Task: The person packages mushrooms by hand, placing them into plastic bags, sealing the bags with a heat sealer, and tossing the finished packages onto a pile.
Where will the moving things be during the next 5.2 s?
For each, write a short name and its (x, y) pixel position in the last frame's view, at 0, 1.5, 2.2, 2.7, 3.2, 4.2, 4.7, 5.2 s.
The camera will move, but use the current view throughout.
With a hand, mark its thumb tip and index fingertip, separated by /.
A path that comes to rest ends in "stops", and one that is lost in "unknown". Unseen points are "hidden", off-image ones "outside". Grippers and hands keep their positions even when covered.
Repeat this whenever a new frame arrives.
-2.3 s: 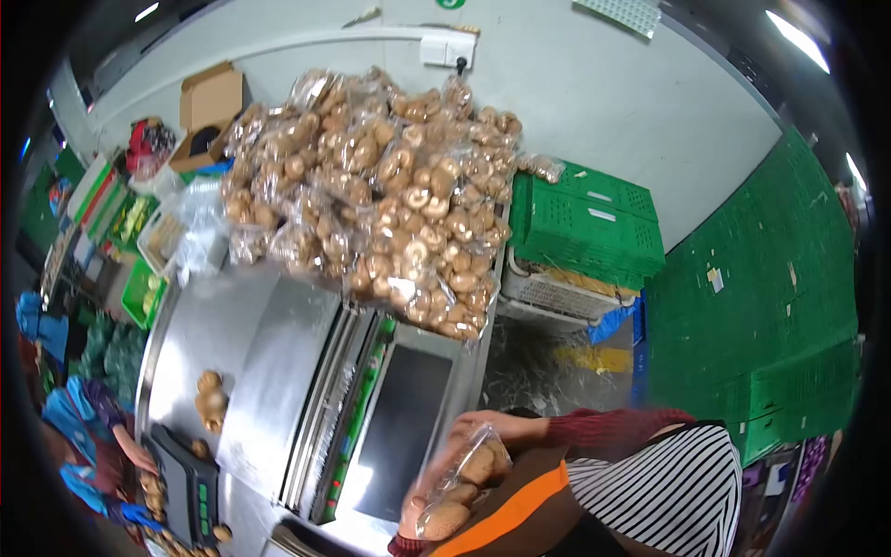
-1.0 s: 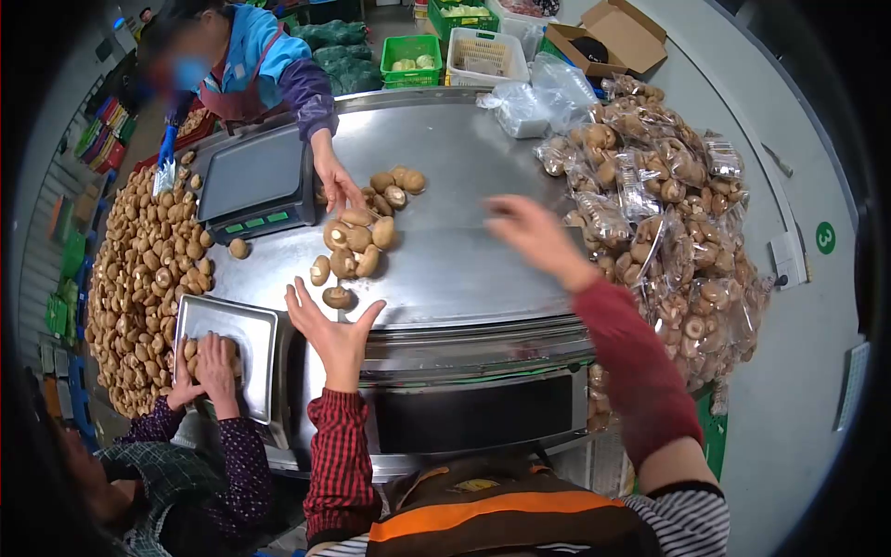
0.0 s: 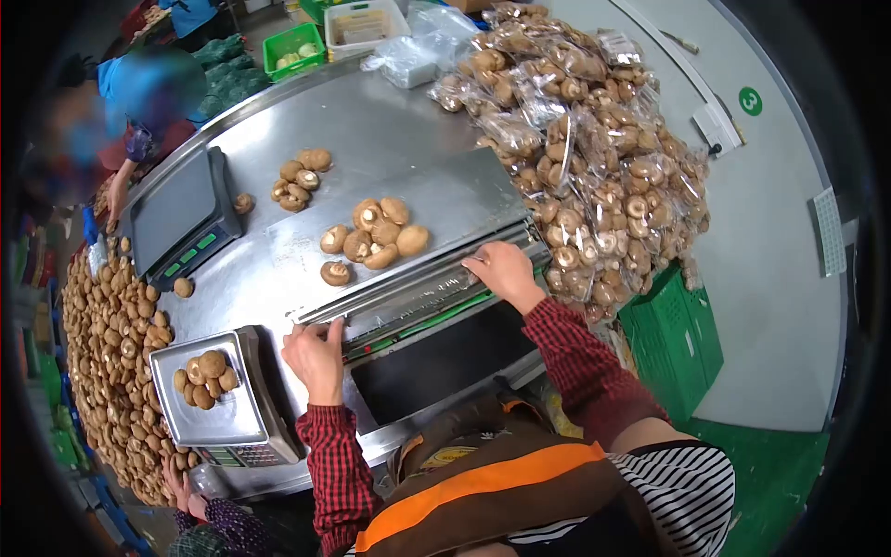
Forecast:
clear pack of mushrooms: (372, 238) (382, 246) (481, 373) (527, 450) (696, 191) hidden hidden hidden
clear pack of mushrooms: (205, 379) (205, 379) (205, 379) hidden hidden (202, 381) (232, 319) (390, 229)
left hand: (337, 323)/(323, 332) (315, 264)/(324, 282) (414, 351)/(403, 363) (535, 429)/(545, 410) (529, 289)/(537, 294) (171, 380)/(180, 377) (199, 328)/(220, 315) (335, 251)/(310, 238)
right hand: (465, 261)/(484, 265) (441, 208)/(438, 216) (543, 351)/(537, 360) (528, 418)/(514, 404) (705, 222)/(714, 206) (213, 376)/(222, 340) (244, 308)/(246, 271) (423, 197)/(430, 173)

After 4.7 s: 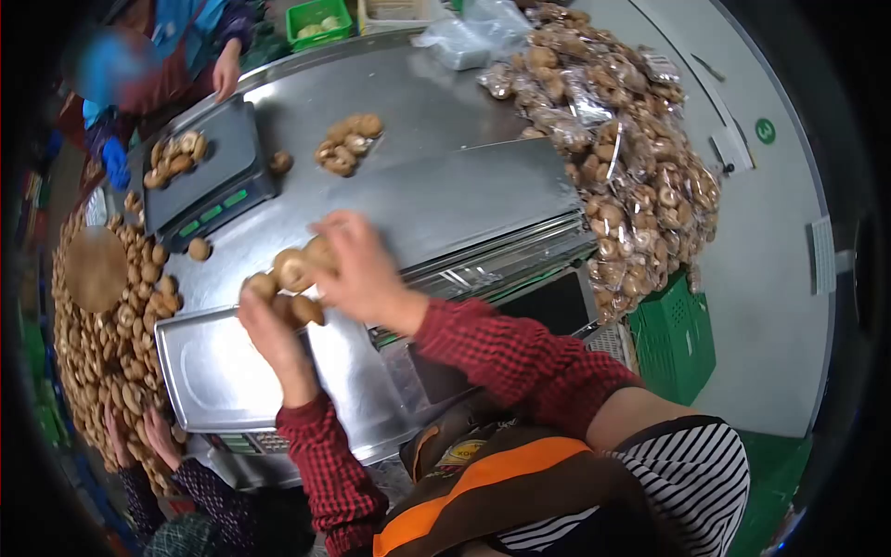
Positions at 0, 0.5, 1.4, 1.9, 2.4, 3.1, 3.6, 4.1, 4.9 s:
clear pack of mushrooms: (292, 281) (472, 200) (461, 203) (458, 209) (508, 310) (564, 376) (595, 370) (660, 118) hidden
clear pack of mushrooms: (175, 157) (175, 157) (175, 157) (175, 157) (175, 157) (175, 157) (175, 157) (175, 157) (437, 211)
left hand: (244, 291)/(267, 278) (421, 215)/(386, 199) (413, 187)/(402, 176) (425, 236)/(401, 212) (448, 309)/(444, 331) (546, 343)/(546, 346) (582, 319)/(618, 341) (509, 254)/(503, 248) (483, 233)/(454, 163)
right hand: (313, 269)/(319, 226) (509, 174)/(510, 153) (506, 136)/(494, 148) (512, 178)/(511, 189) (574, 274)/(560, 284) (582, 372)/(587, 366) (628, 360)/(625, 326) (663, 119)/(673, 115) (495, 191)/(501, 166)

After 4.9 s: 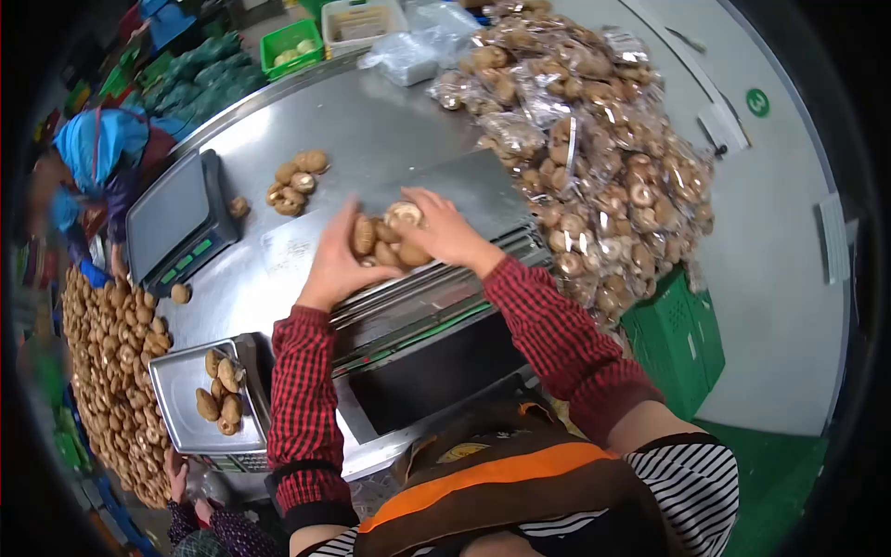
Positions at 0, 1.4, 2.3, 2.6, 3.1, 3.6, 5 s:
clear pack of mushrooms: (391, 238) (402, 248) (402, 245) (402, 246) (400, 246) (394, 246) (482, 448)
left hand: (396, 273)/(357, 205) (384, 284)/(343, 225) (335, 262)/(333, 266) (337, 262)/(334, 265) (338, 262)/(335, 266) (334, 262)/(332, 264) (483, 439)/(474, 420)
right hand: (407, 227)/(419, 196) (414, 176)/(429, 199) (464, 198)/(465, 209) (472, 202)/(471, 216) (456, 211)/(455, 221) (438, 213)/(442, 214) (509, 441)/(492, 432)

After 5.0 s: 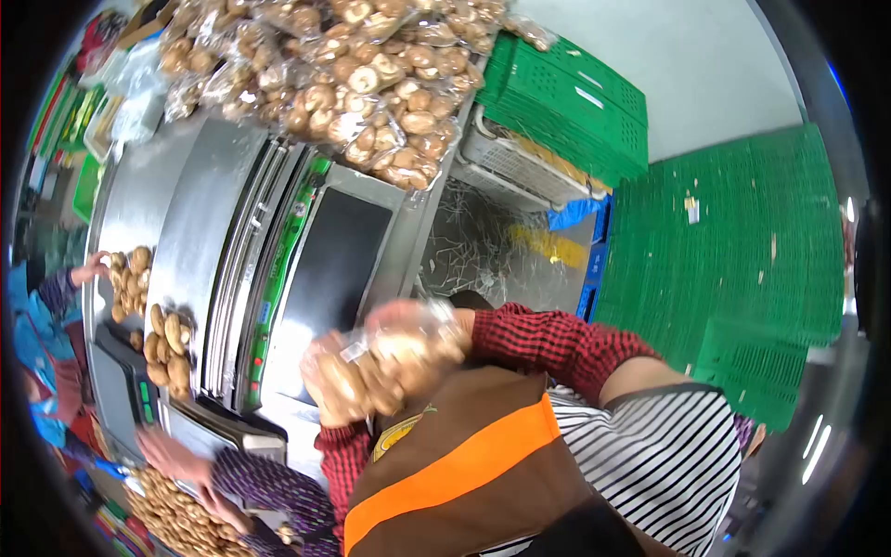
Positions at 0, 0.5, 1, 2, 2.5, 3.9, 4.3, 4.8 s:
clear pack of mushrooms: (390, 362) (378, 383) outside hidden hidden hidden hidden hidden
clear pack of mushrooms: (168, 351) (168, 351) (168, 351) (168, 351) (168, 351) (259, 316) (351, 300) (393, 352)
left hand: (360, 362)/(343, 349) (316, 364)/(356, 325) (237, 255)/(257, 246) (177, 354)/(160, 371) (167, 416)/(183, 431) (227, 373)/(248, 377) (281, 332)/(286, 350) (336, 339)/(369, 325)
right hand: (382, 347)/(364, 349) (396, 295)/(364, 298) outside (194, 199)/(203, 177) (201, 199)/(216, 197) (269, 250)/(286, 261) (394, 231)/(404, 240) (388, 283)/(365, 292)

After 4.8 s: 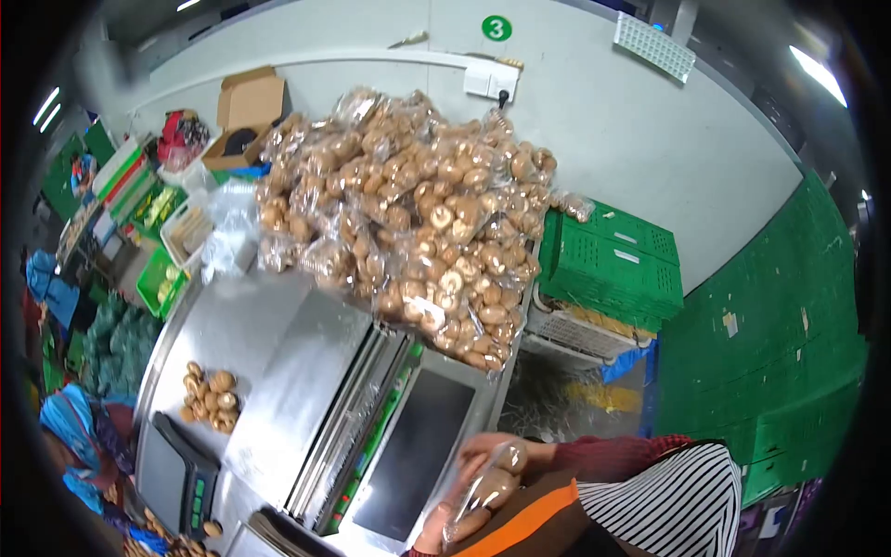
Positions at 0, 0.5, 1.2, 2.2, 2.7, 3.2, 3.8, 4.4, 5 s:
clear pack of mushrooms: (483, 494) (449, 132) hidden hidden hidden hidden hidden hidden hidden
clear pack of mushrooms: (219, 401) (219, 401) (224, 404) (281, 416) (281, 416) (284, 422) (291, 417) (391, 468) (445, 451)
left hand: (445, 484)/(469, 475) (327, 373)/(348, 368) (211, 430)/(225, 432) (290, 495)/(292, 508) (213, 509)/(221, 515) (294, 462)/(247, 437) (275, 464)/(277, 464) (345, 515)/(357, 520) (390, 459)/(391, 460)
right hand: (481, 446)/(462, 452) (488, 133)/(475, 137) (216, 372)/(226, 370) (353, 382)/(367, 364) (280, 328)/(288, 342) (262, 355)/(273, 366) (291, 367)/(296, 373) (428, 409)/(434, 420) (470, 431)/(456, 425)

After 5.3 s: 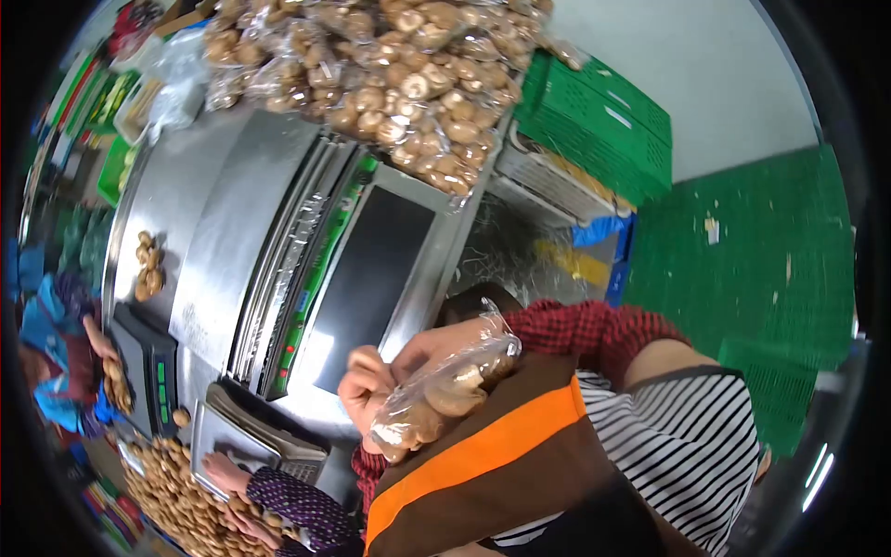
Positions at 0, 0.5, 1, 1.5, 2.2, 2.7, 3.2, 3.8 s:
clear pack of mushrooms: (443, 391) (407, 244) hidden hidden hidden hidden hidden hidden
clear pack of mushrooms: (117, 383) (117, 383) (117, 383) (193, 312) (219, 253) (219, 253) (220, 259) (226, 260)
left hand: (210, 460)/(208, 462) (394, 263)/(423, 252) (263, 267)/(270, 253) (200, 315)/(164, 356) (239, 355)/(239, 373) (153, 387)/(165, 387) (236, 296)/(174, 281) (217, 319)/(224, 329)
right hand: (410, 378)/(392, 378) (449, 213)/(430, 195) (251, 79)/(249, 98) (153, 287)/(163, 282) (302, 194)/(321, 177) (232, 122)/(234, 133) (207, 198)/(227, 200) (240, 187)/(248, 199)

